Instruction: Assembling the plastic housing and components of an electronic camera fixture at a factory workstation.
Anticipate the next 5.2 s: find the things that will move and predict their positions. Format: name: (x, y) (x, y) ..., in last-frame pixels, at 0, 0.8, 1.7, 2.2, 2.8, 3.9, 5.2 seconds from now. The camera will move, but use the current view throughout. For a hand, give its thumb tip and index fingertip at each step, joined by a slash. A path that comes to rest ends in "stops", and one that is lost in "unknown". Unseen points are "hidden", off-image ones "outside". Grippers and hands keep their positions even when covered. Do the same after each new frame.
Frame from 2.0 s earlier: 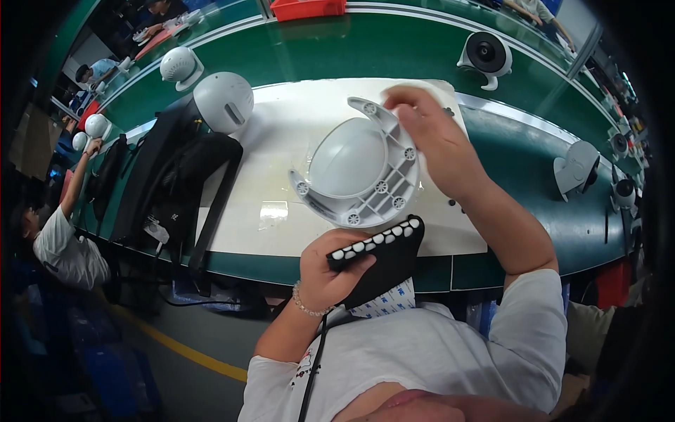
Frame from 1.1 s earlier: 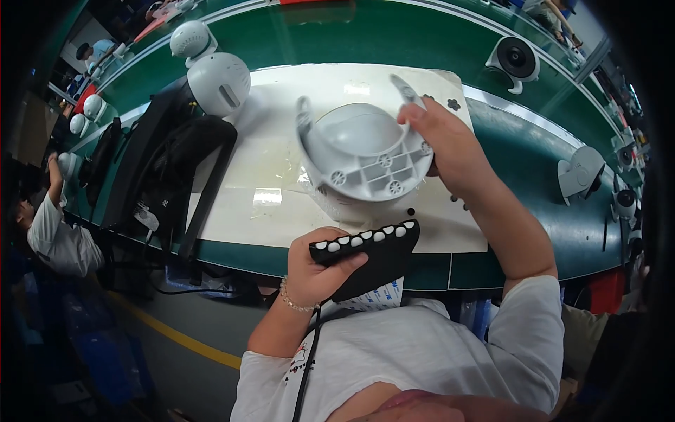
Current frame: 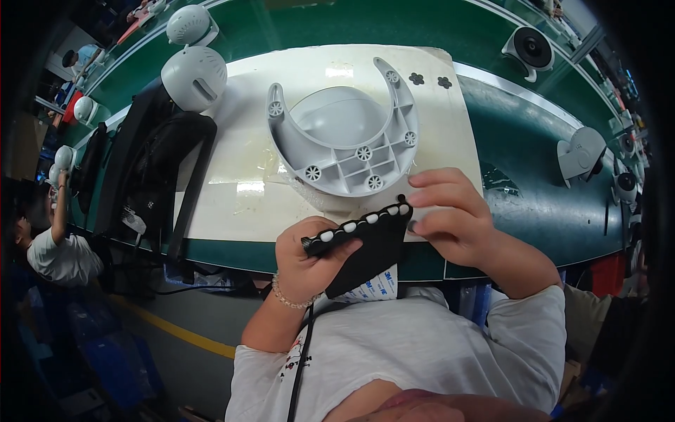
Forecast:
black sheet of adhesive pads: (367, 246) (366, 244) (363, 231) (365, 234) (362, 235) (356, 236) (366, 231)
round black rubber pad: hidden hidden (441, 136) (391, 130) (332, 184) stops
left hand: (357, 243)/(343, 238) (362, 247)/(342, 247) (362, 222)/(349, 210) (362, 221)/(348, 209) (362, 221)/(347, 210) (355, 230)/(345, 219) (373, 243)/(348, 224)
right hand: (413, 227)/(416, 223) (392, 280)/(396, 268) (405, 192)/(413, 133) (406, 168)/(392, 132) (351, 184)/(355, 177) (366, 261)/(361, 259) (378, 288)/(367, 273)

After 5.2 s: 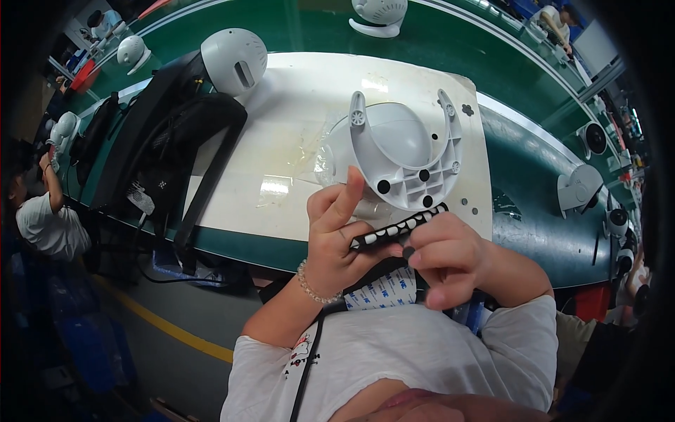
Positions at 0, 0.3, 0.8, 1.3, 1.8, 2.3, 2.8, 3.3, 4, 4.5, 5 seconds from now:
white camera with crescent base: (397, 153) (386, 157) (368, 159) (391, 158) (394, 159) (393, 157) (391, 160) (391, 149) (420, 16) (460, 20) (460, 20)
white camera with crescent base: (378, 13) (378, 13) (378, 13) (378, 13) (378, 13) (378, 13) (378, 13) (378, 13) (378, 13) (507, 49) (399, 150)
round black rubber pad: hidden (382, 122) (359, 125) (356, 125) (356, 125) (356, 125) (356, 125) (344, 124) hidden hidden hidden
round black rubber pad: hidden (385, 72) (353, 77) (421, 75) (445, 117) (448, 116) (448, 116) (440, 106) hidden hidden hidden
round black rubber pad: hidden (415, 28) (365, 27) (488, 52) (472, 64) (461, 166) (447, 176) (450, 166) hidden hidden hidden
left hand: (398, 251)/(377, 230) (402, 249)/(369, 237) (404, 243)/(371, 239) (401, 243)/(372, 236) (398, 244)/(371, 230) (394, 243)/(368, 226) (394, 242)/(365, 225) (391, 247)/(363, 233) (384, 251)/(364, 237) (386, 249)/(366, 237) (393, 255)/(375, 237)
right hand: (409, 291)/(410, 274) (400, 129)/(418, 28) (375, 123)/(368, 29) (433, 129)/(470, 48) (456, 117)/(472, 69) (464, 169)/(465, 161) (452, 190)/(452, 175) (442, 136)/(425, 126) (426, 50)/(425, 50) (510, 55)/(508, 60) (442, 82)/(416, 88)

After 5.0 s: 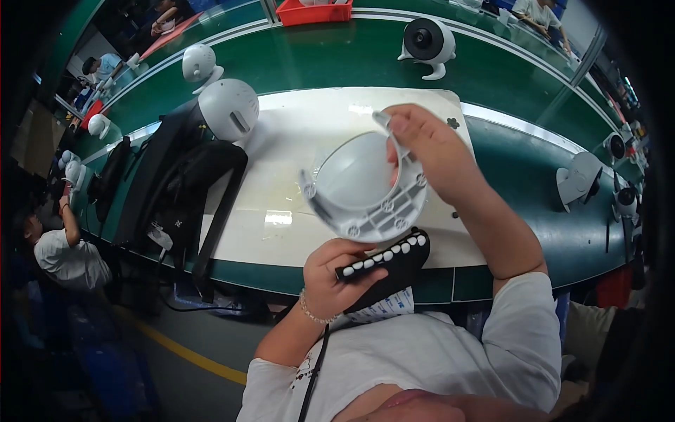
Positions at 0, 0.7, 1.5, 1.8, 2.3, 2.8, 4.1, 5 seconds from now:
black sheet of adhesive pads: (390, 266) (384, 268) (382, 270) (382, 272) (391, 270) (383, 257) stops
round black rubber pad: hidden hidden hidden hidden hidden (431, 224) (422, 202) (395, 203)
round black rubber pad: hidden hidden hidden hidden hidden hidden (466, 213) (438, 172)
left hand: (384, 274)/(366, 260) (377, 269)/(365, 251) (377, 265)/(368, 253) (380, 267)/(369, 255) (384, 273)/(373, 263) (382, 245)/(373, 235) (380, 243)/(365, 235) (380, 244)/(367, 235)
right hand: (404, 109)/(384, 119) (421, 260)/(423, 224) (411, 253)/(412, 245) (411, 266)/(413, 262) (425, 236)/(444, 201) (413, 238)/(414, 227) (431, 245)/(438, 228) (442, 199)/(440, 174)

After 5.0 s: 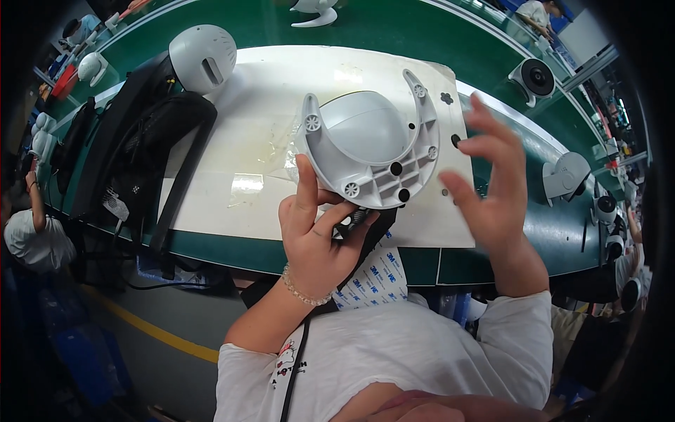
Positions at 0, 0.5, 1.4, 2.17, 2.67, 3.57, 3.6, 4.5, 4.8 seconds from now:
white camera with crescent base: (367, 146) (368, 145) (367, 144) (370, 149) (372, 148) (371, 150) (369, 149) (352, 154) (341, 153)
black sheet of adhesive pads: (369, 229) (368, 232) (368, 229) (376, 231) (364, 247) (368, 235) (367, 237) (377, 231) (376, 231)
round black rubber pad: (456, 140) (435, 155) (432, 152) (435, 155) (435, 155) (435, 155) (435, 155) hidden hidden
round black rubber pad: hidden hidden hidden hidden hidden hidden hidden (336, 40) (314, 36)
left hand: (367, 216)/(355, 204) (365, 215)/(353, 206) (365, 214)/(352, 204) (367, 234)/(356, 224) (357, 232)/(365, 221) (367, 230)/(361, 220) (368, 230)/(360, 220) (376, 228)/(364, 216) unknown
right hand: (448, 172)/(452, 144) (439, 160)/(437, 151) (436, 178)/(437, 153) (391, 255)/(393, 255) (387, 252)/(374, 249) (389, 267)/(394, 255) (394, 236)/(402, 218) (353, 130)/(343, 36) (339, 120)/(320, 43)

